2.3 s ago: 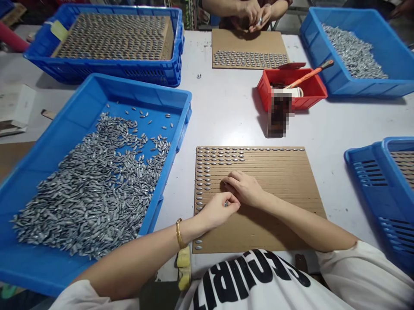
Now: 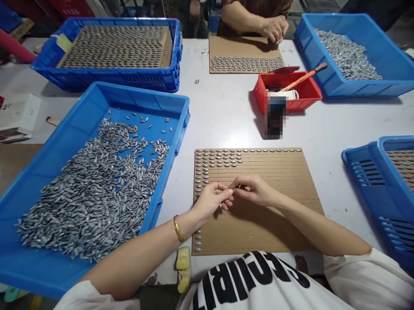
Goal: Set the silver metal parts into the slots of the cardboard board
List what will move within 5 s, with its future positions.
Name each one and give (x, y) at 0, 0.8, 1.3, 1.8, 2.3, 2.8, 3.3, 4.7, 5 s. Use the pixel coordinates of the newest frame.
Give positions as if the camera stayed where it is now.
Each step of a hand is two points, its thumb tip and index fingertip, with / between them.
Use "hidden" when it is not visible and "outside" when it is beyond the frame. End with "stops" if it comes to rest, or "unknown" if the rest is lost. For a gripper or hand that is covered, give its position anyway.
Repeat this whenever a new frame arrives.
handful of silver metal parts: (218, 192) (219, 192) (222, 195) (223, 198) (219, 197) (216, 194) (209, 187) (212, 187) (214, 190)
left hand: (234, 191)/(228, 192) (228, 198)/(225, 190) (226, 187)/(226, 185) (229, 191)/(227, 186) (233, 203)/(229, 196) (229, 192)/(226, 192) (222, 181)/(220, 184) (226, 185)/(223, 185) (220, 192)/(217, 183)
right hand: (234, 191)/(232, 193) (246, 167)/(240, 168) (244, 171)/(239, 170) (230, 188)/(228, 189) (216, 173)/(212, 174) (217, 175)/(212, 174) (215, 175)/(211, 172) (230, 185)/(226, 184) (226, 175)/(221, 175)

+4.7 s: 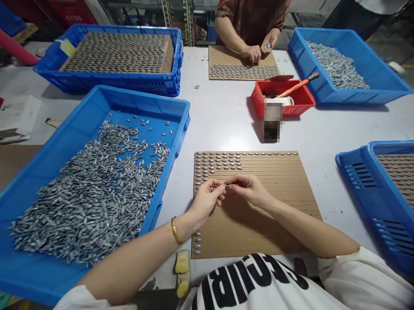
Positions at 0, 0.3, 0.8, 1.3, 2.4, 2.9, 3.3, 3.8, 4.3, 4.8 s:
left hand: (226, 187)/(222, 187) (220, 194)/(217, 185) (214, 181)/(217, 182) (219, 180)/(221, 181) (228, 194)/(225, 189) (228, 193)/(226, 189) (229, 193)/(227, 190) (226, 186)/(222, 187) stops
right hand: (229, 187)/(225, 185) (226, 177)/(220, 178) (222, 177)/(218, 175) (222, 187)/(218, 187) (231, 175)/(226, 177) (229, 175)/(225, 176) (230, 176)/(225, 176) (230, 188)/(228, 189) (231, 192)/(227, 192) (242, 174)/(237, 175)

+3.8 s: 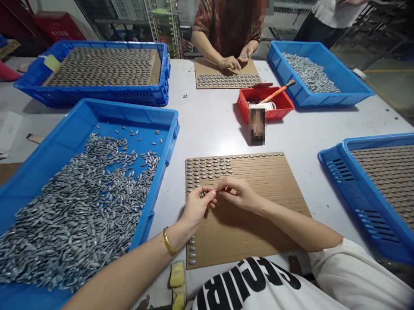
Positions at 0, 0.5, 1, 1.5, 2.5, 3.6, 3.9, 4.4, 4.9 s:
left hand: (218, 192)/(214, 192) (220, 194)/(217, 193) (218, 195)/(215, 191) (220, 194)/(222, 192) (214, 195)/(215, 185) (220, 196)/(223, 196) stops
right hand: (221, 193)/(219, 194) (222, 197)/(219, 198) (233, 179)/(228, 180) (229, 178)/(224, 179) (238, 182)/(233, 183) (227, 178)/(224, 178) (221, 177)/(221, 179) stops

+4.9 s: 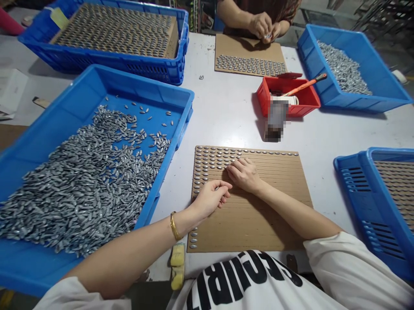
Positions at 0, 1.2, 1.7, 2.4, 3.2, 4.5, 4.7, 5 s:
left hand: (228, 190)/(232, 189) (227, 191)/(232, 189) (227, 191)/(232, 189) (227, 184)/(231, 188) (224, 181)/(226, 183) (230, 191)/(229, 178) (227, 197)/(229, 176) (227, 199)/(229, 176)
right hand: (230, 170)/(230, 172) (228, 168)/(230, 170) (234, 169)/(235, 170) (244, 169)/(247, 173) (281, 124)/(279, 115) (242, 184)/(236, 174) (226, 198)/(219, 190) (230, 196)/(225, 192)

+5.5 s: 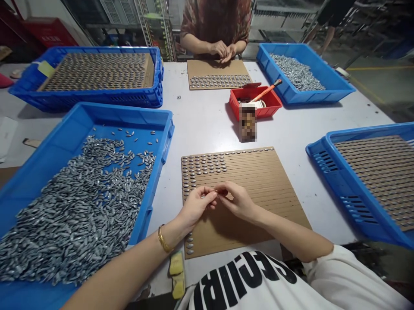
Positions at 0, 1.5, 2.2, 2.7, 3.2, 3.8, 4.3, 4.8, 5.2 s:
left hand: (219, 193)/(216, 196) (203, 199)/(204, 197) (207, 203)/(206, 202) (206, 204)/(206, 202) (204, 201)/(204, 198) (200, 197)/(197, 194) (203, 198)/(199, 193) (208, 202)/(206, 203) (194, 204)/(194, 191)
right hand: (220, 196)/(215, 194) (214, 183)/(211, 185) (203, 180)/(201, 183) (202, 179)/(202, 181) (201, 179)/(200, 180) (204, 198)/(198, 196) (207, 198)/(205, 199) (212, 202)/(208, 203) (217, 182)/(214, 183)

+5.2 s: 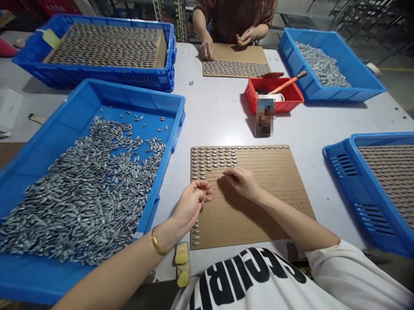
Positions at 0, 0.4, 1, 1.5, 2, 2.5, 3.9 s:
left hand: (204, 195)/(205, 182) (206, 198)/(207, 187) (209, 198)/(209, 188) (209, 198)/(208, 187) (207, 184)/(207, 184) (196, 175)/(204, 179) (220, 194)/(216, 193)
right hand: (228, 175)/(225, 176) (218, 171)/(216, 172) (217, 170)/(217, 172) (218, 169)/(217, 171) (217, 172)/(216, 172) (206, 201)/(200, 200) (231, 173)/(226, 174)

